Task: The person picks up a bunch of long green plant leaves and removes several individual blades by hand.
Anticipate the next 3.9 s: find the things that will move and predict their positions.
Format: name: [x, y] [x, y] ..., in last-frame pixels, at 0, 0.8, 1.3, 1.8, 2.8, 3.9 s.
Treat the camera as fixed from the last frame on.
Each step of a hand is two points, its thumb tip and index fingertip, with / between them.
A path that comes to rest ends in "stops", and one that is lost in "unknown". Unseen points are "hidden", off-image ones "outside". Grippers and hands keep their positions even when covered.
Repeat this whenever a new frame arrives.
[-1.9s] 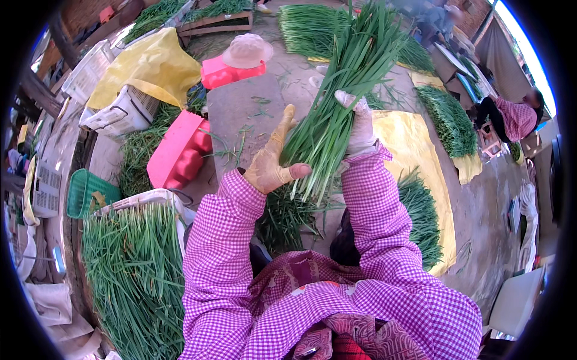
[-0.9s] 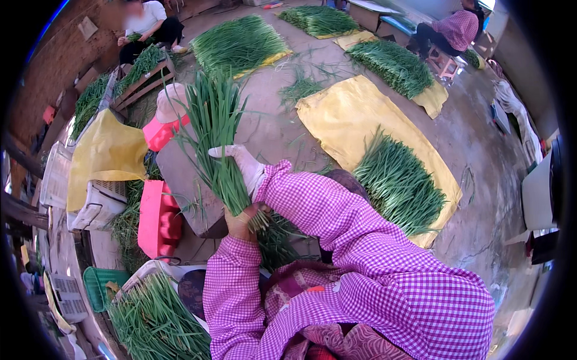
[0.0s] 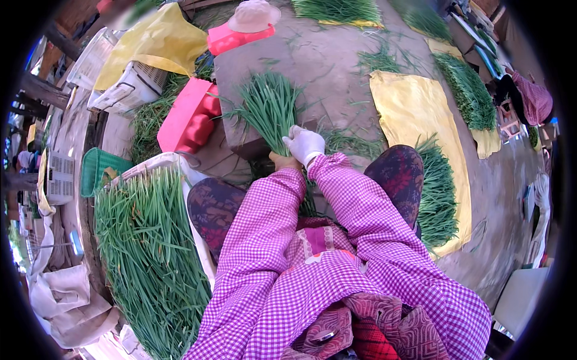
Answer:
bunch of long green chive leaves: [272, 114] [265, 115] [264, 117] [250, 117] [314, 88] [303, 90]
left hand: [302, 145]/[276, 149] [293, 140]/[296, 139] [289, 137]/[292, 134] [277, 129]/[279, 122] [321, 152]/[323, 156] [316, 142]/[319, 150]
right hand: [282, 137]/[293, 137] [306, 133]/[309, 136] [300, 142]/[304, 141] [316, 145]/[318, 143] [344, 60]/[348, 57] [390, 39]/[382, 40]

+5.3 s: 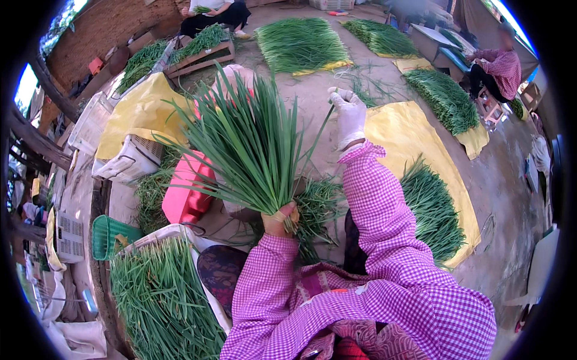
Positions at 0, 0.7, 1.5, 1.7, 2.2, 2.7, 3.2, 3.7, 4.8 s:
bunch of long green chive leaves: [254, 153] [250, 171] [239, 181] [245, 182] [256, 179] [257, 179] [259, 175] [258, 180] [262, 180]
left hand: [292, 201]/[285, 192] [285, 225]/[273, 215] [256, 228]/[270, 224] [260, 230]/[275, 227] [273, 234]/[281, 226] [284, 233]/[279, 226] [286, 231]/[278, 221] [290, 230]/[272, 220] [292, 234]/[284, 226]
right hand: [332, 94]/[331, 90] [285, 115]/[284, 112] [314, 99]/[311, 99] [304, 106]/[299, 105] [290, 125]/[296, 122] [294, 109]/[293, 114] [314, 102]/[311, 103] [276, 124]/[270, 127] [287, 121]/[292, 120]

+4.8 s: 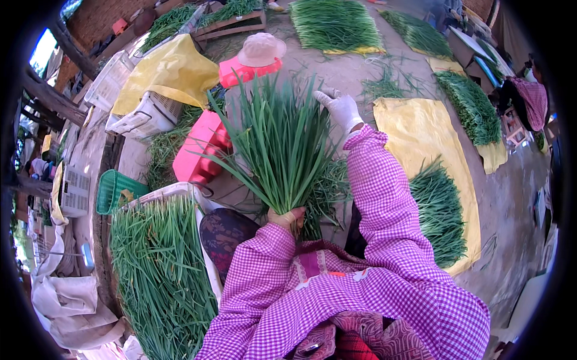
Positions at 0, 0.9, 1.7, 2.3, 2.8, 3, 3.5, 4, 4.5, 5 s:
left hand: [302, 208]/[295, 198] [307, 208]/[292, 191] [304, 208]/[284, 190] [300, 206]/[284, 188] [299, 203]/[279, 187] [297, 201]/[277, 187] [296, 201]/[276, 187] [299, 202]/[283, 190] [302, 201]/[286, 188] [301, 203]/[292, 192]
right hand: [316, 93]/[321, 94] [364, 76]/[361, 72] [323, 97]/[319, 86] [285, 121]/[291, 115] [332, 87]/[331, 81] [295, 130]/[301, 123] [322, 109]/[320, 108] [315, 108]/[307, 97] [337, 80]/[337, 76] [318, 94]/[323, 94]

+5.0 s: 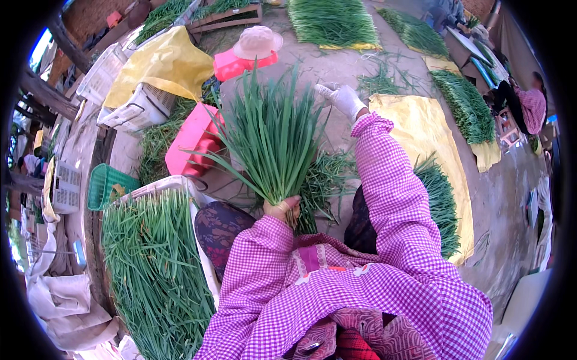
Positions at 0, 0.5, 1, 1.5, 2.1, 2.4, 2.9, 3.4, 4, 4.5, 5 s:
bunch of long green chive leaves: [273, 144] [273, 140] [267, 141] [271, 140] [271, 136] [257, 150] [255, 151] [258, 152] [253, 154] [258, 151] [259, 154]
left hand: [297, 197]/[288, 186] [299, 200]/[289, 185] [296, 198]/[285, 185] [298, 200]/[289, 186] [298, 202]/[290, 187] [292, 193]/[279, 185] [291, 192]/[274, 180] [293, 191]/[275, 183] stops
right hand: [316, 87]/[320, 88] [343, 72]/[342, 74] [312, 91]/[316, 90] [336, 69]/[337, 65] [345, 71]/[346, 72] [282, 164]/[273, 149] [279, 199]/[271, 182] [285, 164]/[285, 158] [281, 187]/[275, 183] [311, 142]/[307, 132] [292, 163]/[290, 156]

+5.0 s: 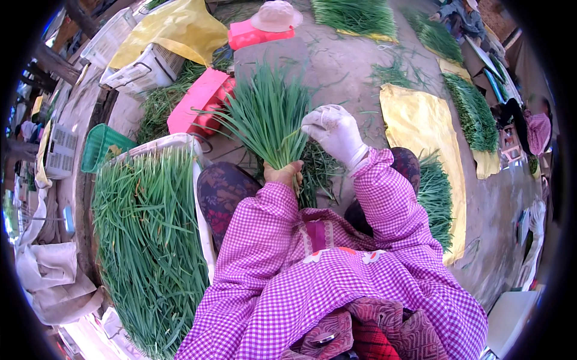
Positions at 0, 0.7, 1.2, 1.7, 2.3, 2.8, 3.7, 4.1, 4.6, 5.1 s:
bunch of long green chive leaves: [272, 119] [287, 108] [295, 107] [303, 113] [299, 107] [298, 112] [301, 114] [295, 109] [253, 62] [320, 65]
left hand: [301, 162]/[283, 153] [307, 171]/[292, 151] [311, 171]/[306, 159] [315, 178]/[307, 159] [312, 176]/[306, 157] [315, 177]/[310, 159] [314, 178]/[310, 160] [313, 170]/[306, 151] [270, 119]/[249, 98] [308, 122]/[292, 82]
right hand: [309, 129]/[308, 123] [346, 75]/[337, 52] [358, 53]/[358, 50] [328, 75]/[329, 71] [363, 45]/[360, 46] [326, 74]/[329, 69] [313, 74]/[317, 70] [329, 61]/[334, 62] [315, 76]/[318, 69] [315, 72]/[301, 80]

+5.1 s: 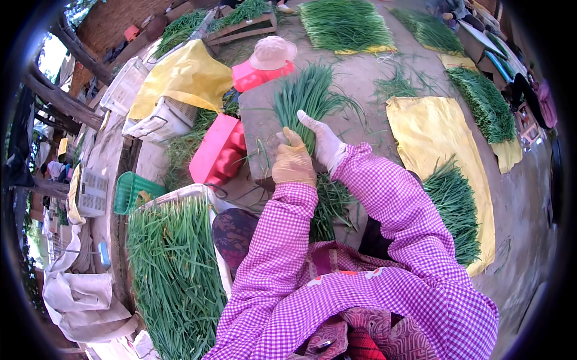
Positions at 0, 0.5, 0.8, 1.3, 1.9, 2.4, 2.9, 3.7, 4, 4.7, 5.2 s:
bunch of long green chive leaves: [304, 106] [288, 113] [273, 127] [250, 144] [241, 152] [246, 150] [250, 146] [230, 157] [241, 148] [241, 154] [249, 145]
left hand: [304, 162]/[282, 128] [295, 163]/[291, 147] [303, 185]/[301, 171] [283, 176]/[288, 175] [271, 175]/[277, 172] [278, 174]/[286, 170] [282, 176]/[285, 170] [271, 175]/[271, 172] [279, 175]/[277, 171] [270, 178]/[275, 170] [282, 179]/[283, 166]
right hand: [300, 116]/[289, 126] [288, 127]/[280, 128] [280, 138]/[277, 144] [279, 158]/[287, 162] [279, 180]/[279, 180] [287, 150]/[288, 155] [284, 151]/[282, 154] [298, 202]/[303, 203] [284, 158]/[286, 159] [290, 182]/[286, 176] [300, 159]/[301, 156]

